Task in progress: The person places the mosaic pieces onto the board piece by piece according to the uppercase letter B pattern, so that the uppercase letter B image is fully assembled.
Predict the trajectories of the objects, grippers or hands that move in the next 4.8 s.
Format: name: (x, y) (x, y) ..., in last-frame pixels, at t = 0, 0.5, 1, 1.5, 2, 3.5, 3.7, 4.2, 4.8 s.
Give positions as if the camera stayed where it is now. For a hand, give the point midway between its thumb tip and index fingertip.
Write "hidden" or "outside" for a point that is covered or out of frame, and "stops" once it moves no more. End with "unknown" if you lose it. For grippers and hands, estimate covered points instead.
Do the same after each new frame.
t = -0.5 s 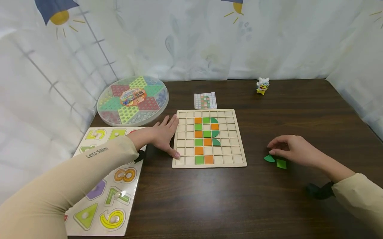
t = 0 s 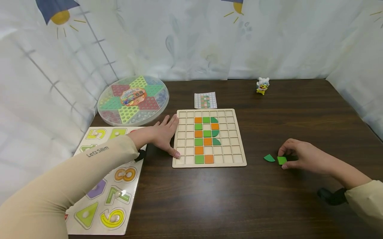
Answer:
light green square tile: (282, 160) (273, 141) (236, 141) (219, 150) stops
dark green quarter-circle tile: (269, 158) (269, 158) (269, 158) hidden hidden (268, 157) (268, 158) (265, 155) (260, 155)
right hand: (276, 164) (268, 145) (232, 144) (215, 149) (213, 150) (263, 159) (263, 161) (261, 159) (256, 158)

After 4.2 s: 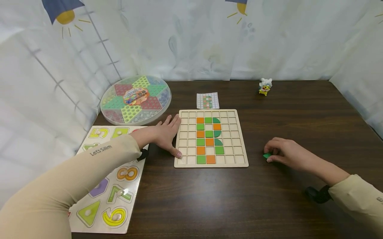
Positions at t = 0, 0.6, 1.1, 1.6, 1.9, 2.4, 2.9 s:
dark green quarter-circle tile: (267, 156) (262, 156) (243, 143) (227, 150) (221, 156) (220, 159) (219, 159)
right hand: (263, 160) (258, 159) (237, 147) (223, 151) (217, 156) (217, 160) (217, 160)

